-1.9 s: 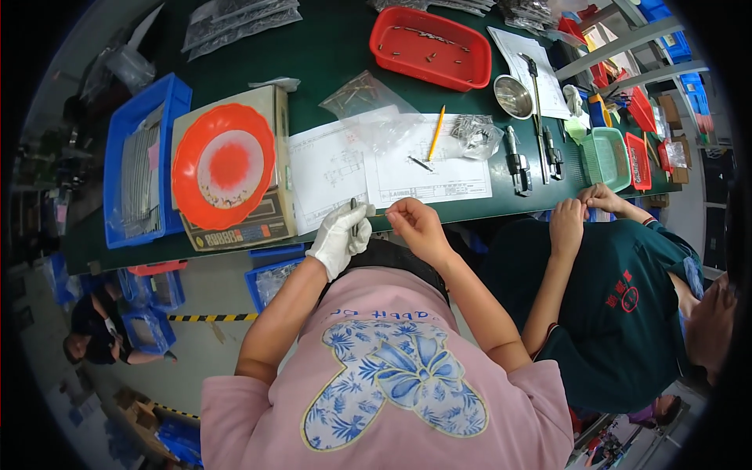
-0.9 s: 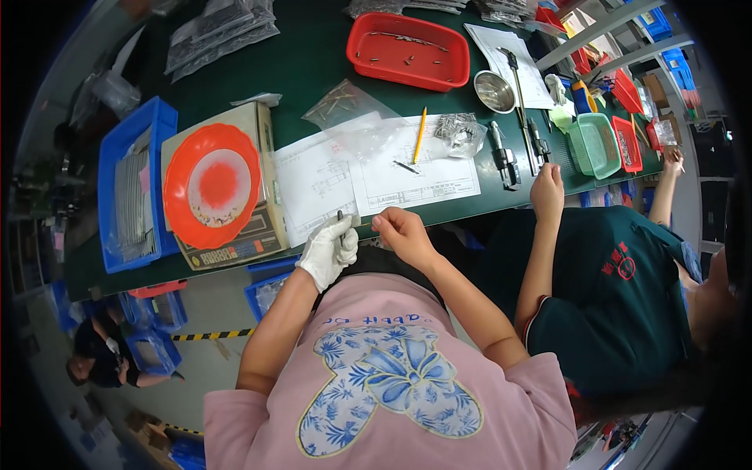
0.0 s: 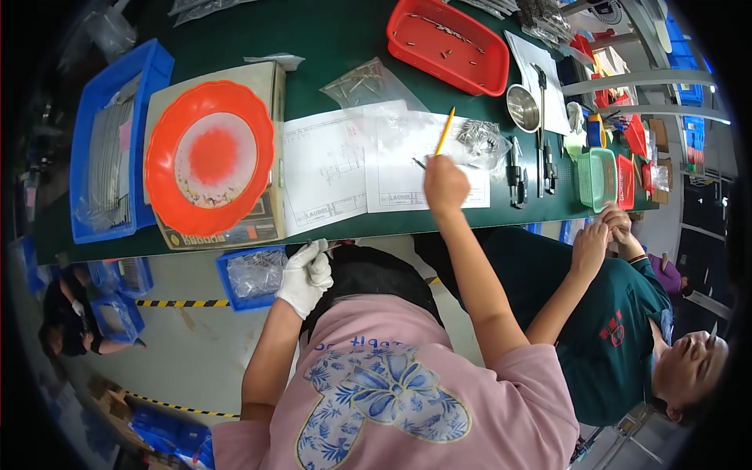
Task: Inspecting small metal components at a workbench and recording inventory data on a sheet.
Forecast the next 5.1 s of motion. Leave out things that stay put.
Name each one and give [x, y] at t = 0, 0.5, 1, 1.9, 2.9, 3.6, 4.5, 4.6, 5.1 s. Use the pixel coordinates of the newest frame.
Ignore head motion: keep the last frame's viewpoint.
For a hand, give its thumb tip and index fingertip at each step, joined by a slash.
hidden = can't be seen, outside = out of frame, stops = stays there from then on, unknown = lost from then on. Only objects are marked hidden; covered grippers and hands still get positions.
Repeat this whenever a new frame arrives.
dark metal rod: [310, 244] [314, 233] [374, 226] [295, 244] hidden hidden [282, 235] [295, 233] [305, 234]
left hand: [314, 241]/[324, 244] [320, 233]/[331, 239] [378, 227]/[395, 237] [298, 238]/[306, 242] [334, 186]/[338, 206] [298, 193]/[298, 222] [277, 220]/[280, 247] [290, 217]/[294, 244] [297, 221]/[308, 227]
right hand: [421, 162]/[432, 171] [439, 167]/[437, 183] [466, 206]/[458, 237] [448, 189]/[443, 192] [346, 251]/[351, 252] [502, 223]/[497, 227] [442, 178]/[437, 187] [451, 158]/[447, 168] [485, 151]/[483, 152]

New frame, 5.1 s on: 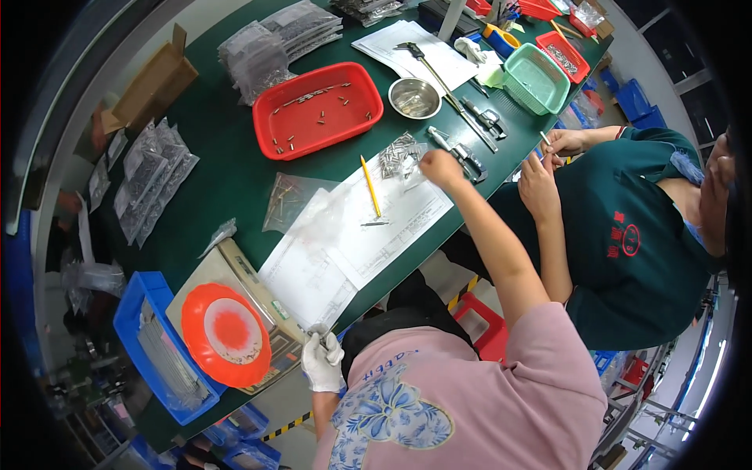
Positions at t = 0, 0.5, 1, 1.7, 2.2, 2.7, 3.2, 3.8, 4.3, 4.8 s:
dark metal rod: [322, 338] hidden hidden [331, 317] [331, 333] [293, 353] [293, 354] [298, 354] stops
thin metal pin: hidden hidden hidden [334, 305] [342, 330] [327, 346] [327, 351] [334, 347] [332, 353] [334, 357]
left hand: [310, 333]/[321, 332] [318, 337]/[318, 329] [325, 337]/[326, 328] [324, 308]/[335, 305] [336, 327]/[342, 326] [301, 352]/[310, 351] [302, 354]/[309, 353] [308, 354]/[317, 353] stops
right hand: [419, 161]/[421, 162] [404, 161]/[404, 164] [407, 158]/[407, 156] [340, 312]/[332, 306] [349, 332]/[344, 326] [340, 340]/[336, 340] [339, 348]/[335, 346] [343, 346]/[355, 347] [341, 352]/[355, 351] [343, 357]/[349, 354]

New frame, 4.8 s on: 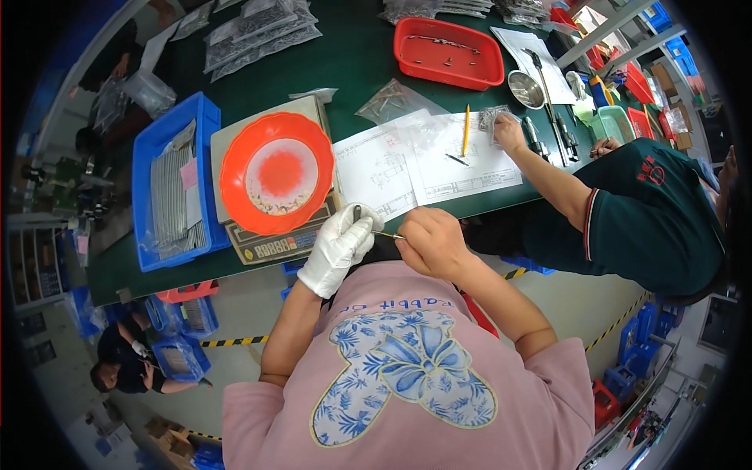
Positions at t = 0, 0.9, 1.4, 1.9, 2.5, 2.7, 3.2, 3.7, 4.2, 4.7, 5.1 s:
dark metal rod: [357, 215] [362, 227] [370, 224] [369, 215] [367, 218] [371, 219] [379, 224] [388, 229] [369, 230] [377, 236] [384, 230]
thin metal pin: [390, 235] [378, 230] [393, 229] [394, 216] [387, 221] [401, 227] [416, 214] [414, 231] [402, 228] [398, 229] [418, 223]
left hand: [369, 221]/[376, 225] [369, 233]/[380, 207] [370, 229]/[382, 207] [372, 228]/[379, 207] [363, 229]/[371, 202] [368, 223]/[380, 209] [393, 228]/[395, 208] [385, 225]/[397, 212] [378, 238]/[389, 217] [374, 229]/[394, 216] [387, 225]/[403, 215]
right hand: [399, 239]/[408, 237] [398, 228]/[408, 240] [408, 227]/[419, 235] [409, 222]/[422, 231] [405, 225]/[417, 234] [415, 224]/[423, 241] [429, 214]/[443, 232] [430, 226]/[442, 242] [416, 229]/[428, 238] [412, 225]/[423, 243] [427, 219]/[437, 238]

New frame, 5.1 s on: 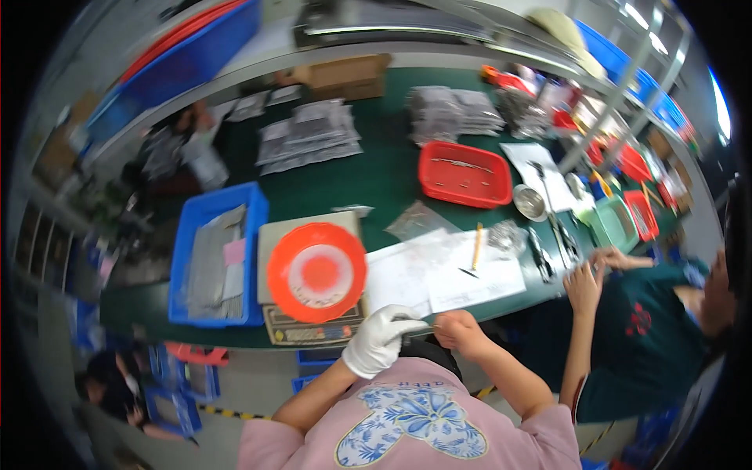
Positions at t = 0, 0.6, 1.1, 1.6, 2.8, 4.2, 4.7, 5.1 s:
left hand: [403, 328]/[418, 320] [407, 330]/[416, 311] [414, 339]/[426, 326] [407, 329]/[421, 321] [411, 330]/[422, 317] [409, 327]/[416, 315] [415, 333]/[422, 331] [404, 317]/[418, 314]
right hand: [437, 323]/[445, 339] [444, 321]/[454, 334] [445, 325]/[460, 337] [446, 324]/[459, 337] [446, 320]/[459, 334] [437, 323]/[451, 337] [435, 333]/[448, 340] [440, 324]/[451, 333]

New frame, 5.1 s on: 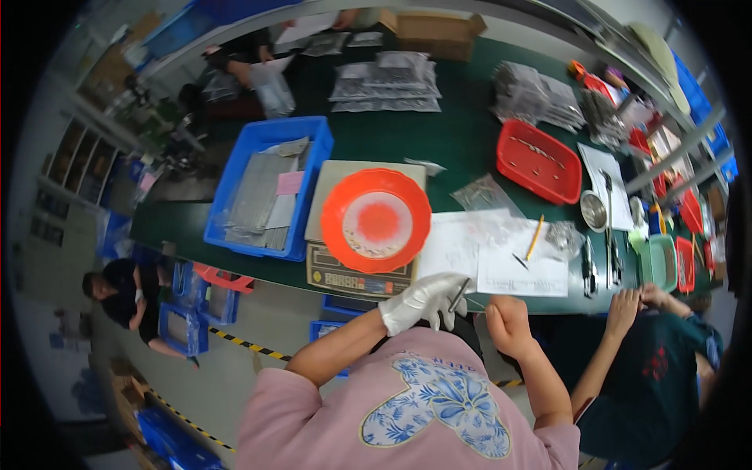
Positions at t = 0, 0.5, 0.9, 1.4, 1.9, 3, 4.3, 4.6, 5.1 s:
dark metal rod: [458, 296] [471, 285] [465, 290] [462, 285] [442, 273] stops
thin metal pin: [476, 303] [486, 291] [478, 295] [480, 300] [466, 290] [469, 289] [464, 294] stops
left hand: [458, 286]/[470, 287] [472, 306]/[476, 274] [467, 296]/[477, 269] [467, 293]/[465, 295] [455, 275]/[453, 292] [457, 277]/[455, 288] [449, 279]/[445, 295] [452, 276]/[446, 295] unknown
right hand: [490, 304]/[496, 316] [502, 290]/[512, 312] [489, 295]/[499, 314] [488, 305]/[491, 315] [478, 295]/[475, 296] [476, 298]/[478, 291] [476, 294]/[468, 296] [467, 298]/[466, 295] [470, 297]/[468, 297]

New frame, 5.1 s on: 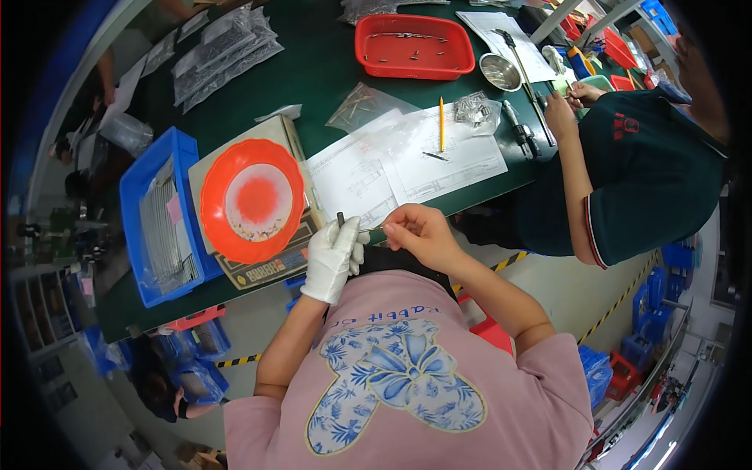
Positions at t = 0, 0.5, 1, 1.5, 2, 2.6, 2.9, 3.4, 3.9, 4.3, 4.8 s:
dark metal rod: [339, 222] [341, 221] [354, 226] [343, 217] hidden hidden hidden hidden hidden hidden hidden
thin metal pin: [376, 228] [376, 226] [375, 235] [379, 226] hidden hidden hidden [475, 156] [455, 111] hidden hidden
right hand: [386, 231]/[386, 231] [388, 229]/[387, 235] [393, 231]/[389, 228] [388, 226]/[391, 230] [423, 165]/[435, 169] [440, 163]/[451, 171] [449, 162]/[458, 170] [477, 142]/[475, 174] [450, 111]/[448, 123] [455, 126]/[456, 137] [470, 114]/[472, 117]

